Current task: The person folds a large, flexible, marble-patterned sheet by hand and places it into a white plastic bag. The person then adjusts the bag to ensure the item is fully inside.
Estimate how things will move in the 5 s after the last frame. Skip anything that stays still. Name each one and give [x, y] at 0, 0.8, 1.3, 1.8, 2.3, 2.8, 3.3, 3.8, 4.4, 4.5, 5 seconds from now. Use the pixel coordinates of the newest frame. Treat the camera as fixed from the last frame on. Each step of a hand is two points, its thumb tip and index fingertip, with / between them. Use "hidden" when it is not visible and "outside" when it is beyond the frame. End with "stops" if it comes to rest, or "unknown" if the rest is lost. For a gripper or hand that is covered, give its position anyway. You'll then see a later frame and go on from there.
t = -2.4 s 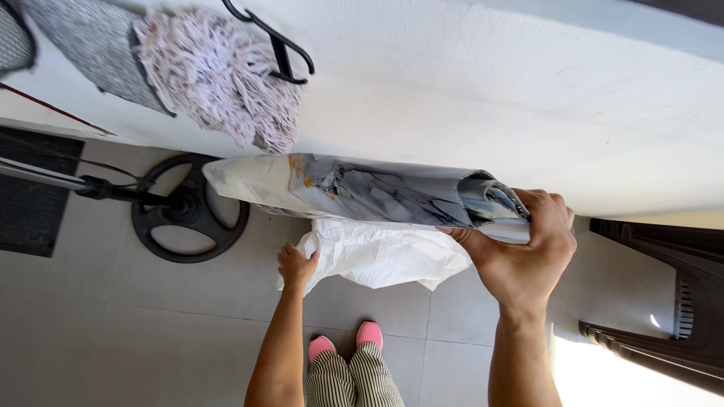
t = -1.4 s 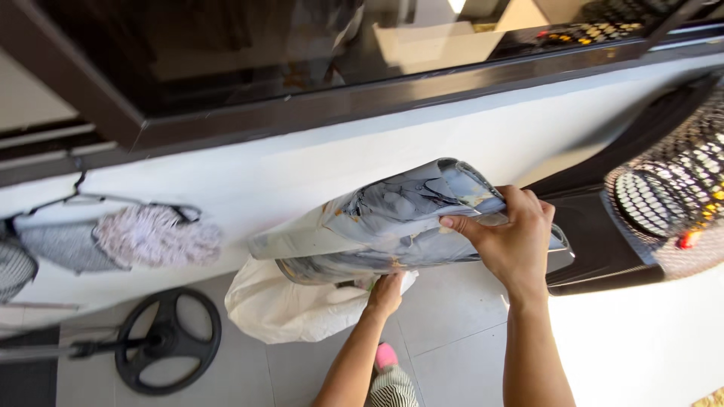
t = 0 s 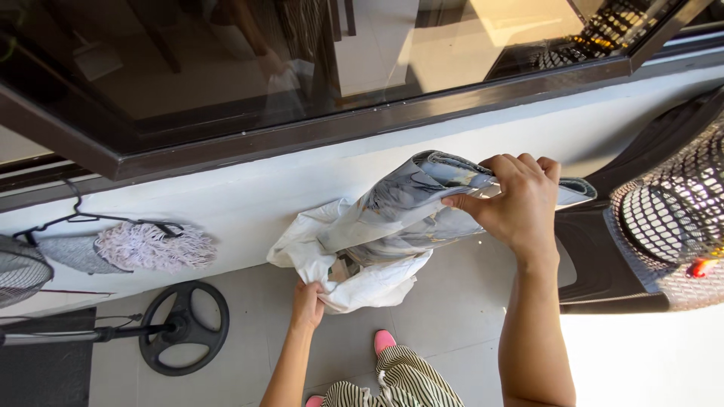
marble-patterned sheet: [407, 211] [371, 233] [358, 235] [354, 233] [349, 240] [344, 238] [338, 227] [332, 234] [359, 236] stops
white plastic bag: [348, 269] [345, 283] [349, 299] stops
left hand: [320, 288]/[317, 264] [286, 278]/[289, 277] [311, 247]/[280, 224] [337, 239]/[314, 210] [334, 248]/[311, 193] [312, 226]/[299, 208] [310, 226]/[295, 209] [316, 230]/[302, 214] [341, 238]/[325, 218] [341, 231]/[325, 220] [346, 236]/[329, 215]
right hand: [444, 207]/[484, 177] [368, 207]/[388, 191] [353, 216]/[370, 190] [350, 225]/[360, 199] [351, 229]/[358, 204] [365, 215]/[378, 200] [337, 229]/[346, 226] [329, 236]/[347, 205] [347, 222]/[359, 201] [346, 218]/[360, 198] [330, 238]/[339, 203]

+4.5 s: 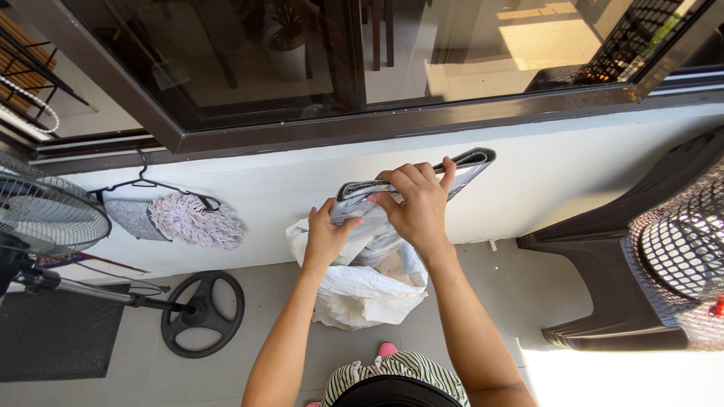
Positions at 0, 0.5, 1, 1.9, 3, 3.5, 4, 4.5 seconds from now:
marble-patterned sheet: [379, 220] [381, 221] [380, 219] [388, 217] [403, 211] [418, 208] [420, 203] [422, 198]
left hand: [362, 220]/[350, 209] [366, 224]/[354, 205] [365, 239]/[349, 205] [360, 243]/[345, 211] [367, 250]/[348, 205] [374, 245]/[357, 215] [366, 251]/[356, 207] [368, 239]/[359, 215]
right hand: [367, 196]/[380, 180] [352, 212]/[362, 182] [353, 202]/[372, 171] [363, 196]/[386, 166] [397, 186]/[426, 153] [417, 183]/[453, 149] [419, 171]/[461, 145] [412, 154]/[462, 130]

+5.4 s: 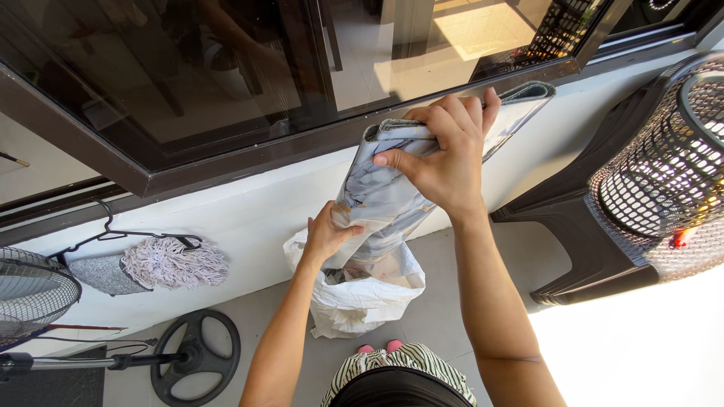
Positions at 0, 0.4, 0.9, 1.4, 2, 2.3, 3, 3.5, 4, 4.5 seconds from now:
marble-patterned sheet: [394, 192] [405, 186] [395, 198] [380, 177] [381, 165] [395, 153] [407, 151] [367, 144] [372, 147] [364, 152]
left hand: [367, 233]/[345, 209] [373, 236]/[346, 188] [377, 216]/[363, 182] [334, 203]/[324, 176] [330, 195]/[312, 162] [312, 192]/[331, 183] [330, 216]/[340, 202] [305, 215]/[305, 194] [336, 205]/[307, 189] [311, 203]/[297, 185]
right hand: [371, 166]/[407, 124] [393, 158]/[434, 122] [359, 181]/[392, 141] [425, 203]/[449, 140] [421, 175]/[436, 159] [440, 162]/[457, 141] [460, 148]/[471, 126] [385, 214]/[420, 173] [381, 204]/[419, 179] [381, 202]/[425, 176]

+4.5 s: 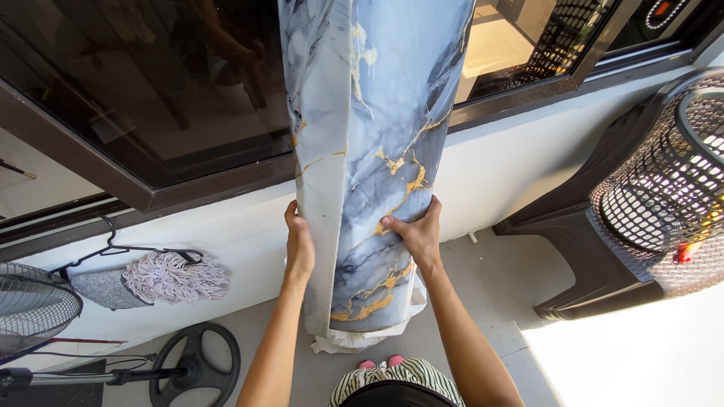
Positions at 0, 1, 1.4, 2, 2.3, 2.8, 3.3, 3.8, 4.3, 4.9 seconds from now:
marble-patterned sheet: [364, 167] [378, 214] [354, 219] [373, 211] [369, 213] [356, 214] [364, 209] [361, 210] [354, 210] [327, 204]
left hand: [311, 217]/[297, 198] [346, 242]/[332, 214] [359, 253]/[362, 228] [256, 259]/[272, 259] [272, 244]/[285, 247] [289, 253]/[279, 244] [302, 255]/[288, 240] [276, 251]/[288, 239] [282, 261]/[286, 246] [276, 263]/[271, 248]
right hand: [380, 217]/[425, 192] [362, 249]/[348, 221] [379, 245]/[367, 223] [404, 240]/[390, 221] [391, 255]/[372, 233] [373, 271]/[362, 238] [369, 268]/[340, 236] [371, 261]/[338, 239] [347, 269]/[333, 237] [328, 282]/[336, 229]

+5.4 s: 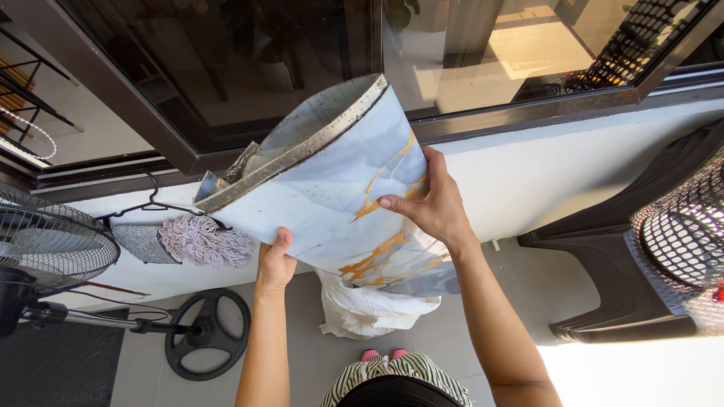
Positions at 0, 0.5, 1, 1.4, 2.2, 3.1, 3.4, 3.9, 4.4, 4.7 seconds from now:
marble-patterned sheet: [345, 198] [364, 193] [377, 191] [357, 190] [367, 229] [375, 245] [370, 244] [370, 250] stops
left hand: [283, 232]/[287, 207] [315, 220]/[308, 187] [327, 200]/[315, 175] [305, 191]/[292, 165] [339, 233]/[331, 222] [346, 247]/[337, 234] [342, 249]/[336, 240] [343, 250]/[322, 222] [342, 244]/[336, 236] [343, 252]/[319, 218]
right hand: [379, 203]/[416, 147] [406, 194]/[444, 135] [421, 176]/[447, 157] [398, 181]/[424, 160] [386, 221]/[438, 181] [357, 234]/[350, 220] [374, 233]/[355, 203] [370, 234]/[351, 222] [376, 244]/[358, 210] [378, 238]/[363, 224]

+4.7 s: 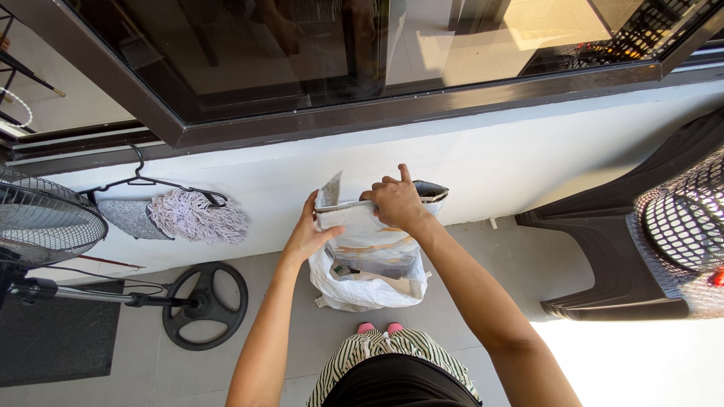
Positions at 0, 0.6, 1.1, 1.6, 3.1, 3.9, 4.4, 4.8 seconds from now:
marble-patterned sheet: [371, 232] [373, 235] [372, 233] [382, 222] [340, 231] [326, 234] [343, 227] [360, 234]
white plastic bag: [366, 275] [366, 275] [363, 261] [361, 253] [357, 261] [345, 268] [363, 252] [374, 247]
left hand: [343, 228]/[318, 192] [340, 227]/[339, 215] [322, 260]/[316, 271] [313, 257]/[316, 261] [311, 250]/[301, 241] [299, 256]/[281, 243] [315, 248]/[305, 233] [333, 246]/[325, 234]
right hand: [379, 215]/[364, 200] [373, 217]/[360, 207] [374, 223]/[360, 214] [397, 223]/[378, 217] [398, 248]/[396, 246] [412, 237]/[421, 232] [444, 212]/[446, 208] [410, 208]/[421, 182]

